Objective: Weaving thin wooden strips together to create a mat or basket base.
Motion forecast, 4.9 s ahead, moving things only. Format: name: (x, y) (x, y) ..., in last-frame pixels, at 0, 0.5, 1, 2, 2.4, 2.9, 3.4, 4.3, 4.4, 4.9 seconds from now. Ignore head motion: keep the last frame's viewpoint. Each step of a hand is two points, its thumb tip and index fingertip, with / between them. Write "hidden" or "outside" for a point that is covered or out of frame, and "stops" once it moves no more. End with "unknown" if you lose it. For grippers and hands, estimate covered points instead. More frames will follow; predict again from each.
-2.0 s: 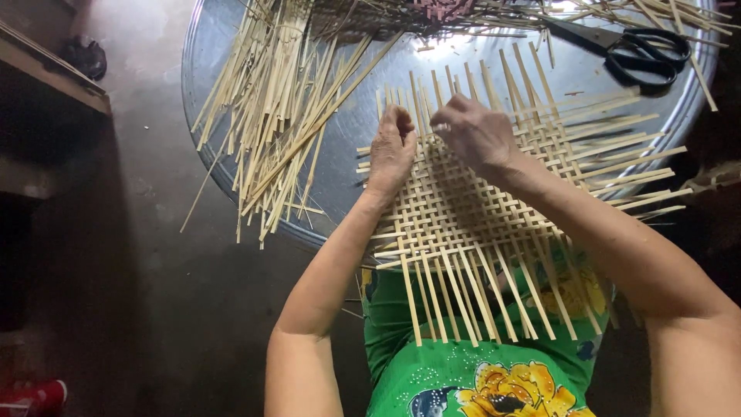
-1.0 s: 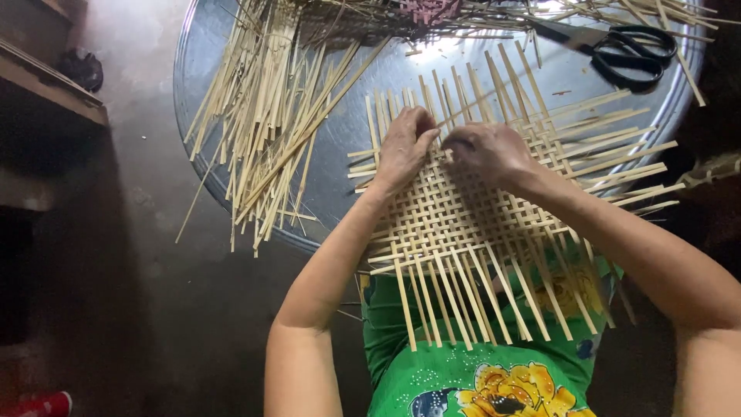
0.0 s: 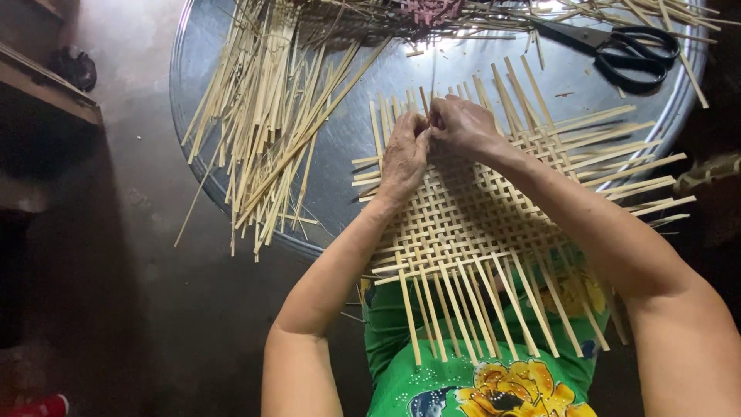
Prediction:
thin bamboo strip: (432, 107) (452, 123) (490, 130) (471, 122) (459, 121) (468, 104) (447, 107) (498, 133) stops
left hand: (429, 126)/(429, 128) (429, 142)/(429, 141) (429, 142)/(432, 134) (463, 137)/(457, 137) (455, 130)/(453, 132) (457, 129)/(456, 130) (447, 125)/(447, 129) (424, 138)/(431, 125) (425, 137)/(434, 123) (480, 147)/(483, 136)
right hand: (432, 132)/(435, 130) (437, 139)/(437, 132) (452, 156)/(457, 147) (477, 143)/(473, 149) (459, 147)/(464, 144) (460, 130)/(456, 125) (442, 134)/(451, 135) (465, 158)/(470, 142) (468, 157)/(467, 145) (497, 159)/(496, 158)

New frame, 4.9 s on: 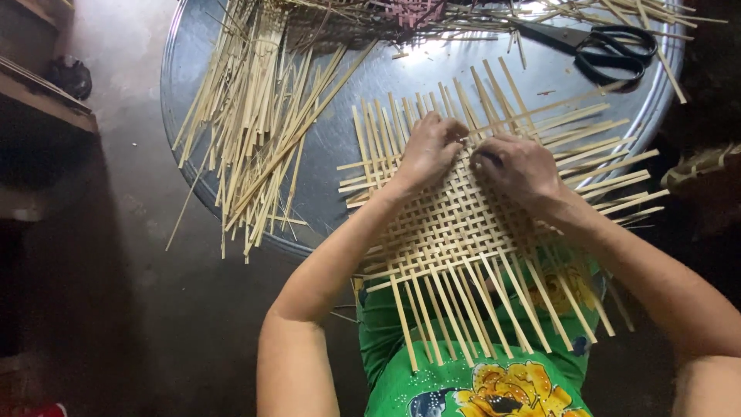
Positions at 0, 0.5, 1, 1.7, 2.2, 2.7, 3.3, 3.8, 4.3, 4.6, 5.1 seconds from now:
thin bamboo strip: (484, 129) (455, 115) (446, 110) (466, 120) (480, 129) (478, 133) (488, 129) (455, 117) (453, 106) (448, 112) (473, 128)
left hand: (464, 146)/(467, 135) (457, 129)/(452, 130) (453, 123)/(451, 125) (448, 133)/(448, 132) (441, 138)/(446, 120) (469, 170)/(486, 124) (480, 146)/(483, 133) (462, 121)/(459, 130) (464, 122)/(464, 124) (463, 117)/(463, 124) (463, 137)/(465, 126)
right hand: (480, 158)/(480, 156) (459, 124)/(460, 126) (431, 120)/(440, 116) (452, 128)/(459, 129) (454, 150)/(459, 140) (468, 158)/(470, 149) (607, 189)/(627, 228) (487, 135)/(477, 128) (458, 110)/(461, 113) (458, 116)/(464, 110) (474, 127)/(475, 125)

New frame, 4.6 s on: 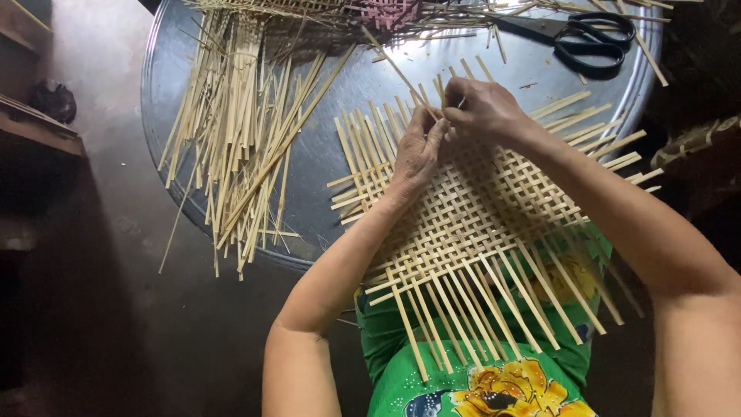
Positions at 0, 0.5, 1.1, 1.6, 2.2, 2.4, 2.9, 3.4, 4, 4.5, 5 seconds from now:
thin bamboo strip: (432, 111) (459, 126) (463, 130) (472, 127) (464, 109) (464, 108) (456, 108) (455, 112) (467, 134) (468, 138) (469, 132)
left hand: (447, 116)/(447, 123) (450, 136)/(451, 124) (450, 139)/(457, 136) (477, 132)/(488, 119) (470, 112)/(471, 117) (473, 112)/(476, 119) (463, 109)/(467, 119) (460, 110)/(459, 113) (464, 130)/(460, 116) (469, 127)/(473, 121) (506, 128)/(499, 120)
right hand: (442, 115)/(448, 108) (459, 125)/(460, 123) (469, 136)/(467, 124) (489, 143)/(489, 135) (463, 102)/(465, 108) (445, 109)/(465, 109) (458, 115)/(461, 112) (464, 117)/(462, 108) (486, 125)/(490, 123) (483, 135)/(487, 129) (518, 129)/(514, 129)

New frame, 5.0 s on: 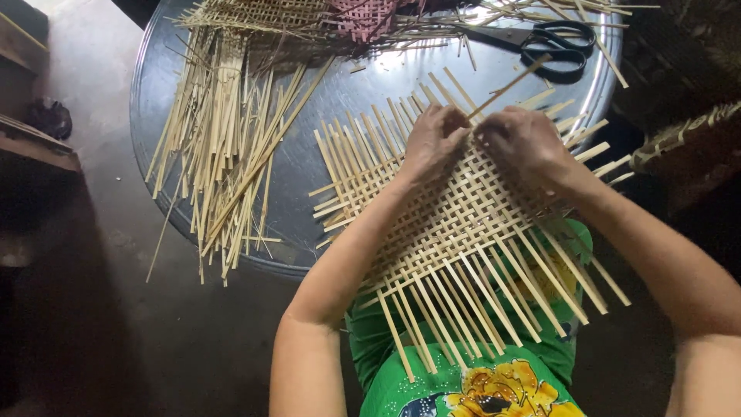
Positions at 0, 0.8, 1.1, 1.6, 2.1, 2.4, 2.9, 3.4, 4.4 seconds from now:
left hand: (473, 133)/(467, 126) (451, 122)/(457, 111) (446, 121)/(458, 104) (447, 117)/(449, 121) (457, 130)/(451, 123) (459, 135)/(450, 134) (460, 136)/(457, 132) (488, 133)/(490, 115) (479, 114)/(478, 114)
right hand: (485, 134)/(481, 135) (449, 102)/(456, 110) (444, 93)/(452, 110) (442, 101)/(445, 99) (453, 117)/(457, 121) (469, 121)/(468, 110) (468, 134)/(472, 124) (495, 133)/(504, 136) (453, 104)/(463, 100)

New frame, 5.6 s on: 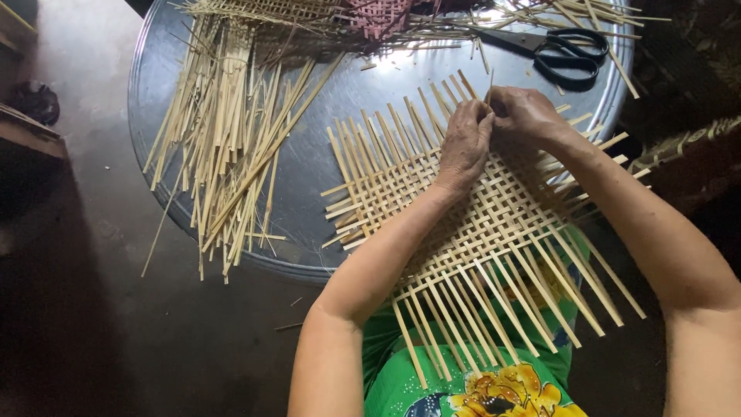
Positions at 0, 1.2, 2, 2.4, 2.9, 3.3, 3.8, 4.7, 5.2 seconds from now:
left hand: (490, 114)/(490, 119) (491, 129)/(485, 129) (447, 194)/(422, 160) (446, 186)/(419, 151) (444, 184)/(431, 151) (447, 181)/(432, 151) (413, 205)/(380, 163) (408, 199)/(389, 170) (399, 192)/(387, 163)
right hand: (486, 118)/(489, 113) (499, 122)/(502, 110) (476, 156)/(477, 130) (473, 152)/(472, 132) (468, 148)/(471, 129) (468, 143)/(473, 130) (463, 154)/(462, 144) (417, 165)/(424, 153) (419, 159)/(424, 151)

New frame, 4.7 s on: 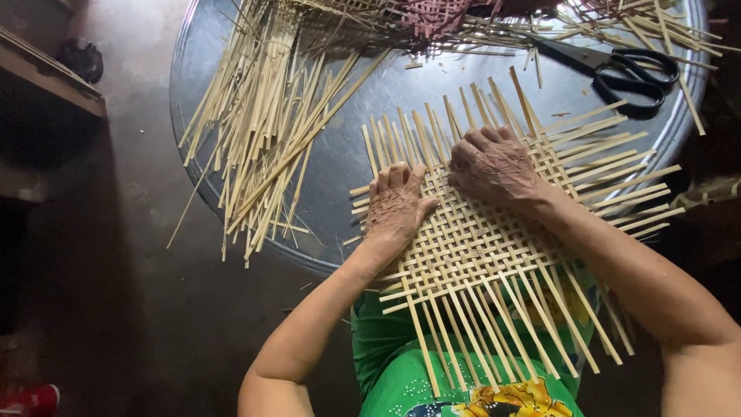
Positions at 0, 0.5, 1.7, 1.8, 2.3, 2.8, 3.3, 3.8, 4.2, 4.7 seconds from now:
woven bamboo mat: (475, 217) (475, 215) (482, 198) (482, 197) (481, 200) (480, 201) (476, 208) (473, 209) (474, 209) (465, 191)
thin bamboo strip: (486, 156) (487, 155) (490, 140) (490, 139) (488, 143) (490, 140) (495, 144) (487, 146) (489, 146) (488, 130)
left hand: (439, 203)/(423, 172) (430, 195)/(423, 165) (513, 184)/(498, 137) (512, 181)/(499, 138) (525, 159)/(523, 127) (483, 200)/(492, 144) (378, 189)/(380, 180) (374, 184)/(376, 168) (366, 196)/(368, 192) (378, 250)/(375, 241)
right hand: (453, 170)/(461, 159) (456, 165)/(462, 158) (548, 146)/(547, 123) (544, 148)/(545, 127) (543, 143)/(547, 132) (541, 148)/(543, 127) (447, 167)/(438, 156) (437, 163)/(427, 148) (441, 160)/(431, 152) (435, 135)/(435, 134)

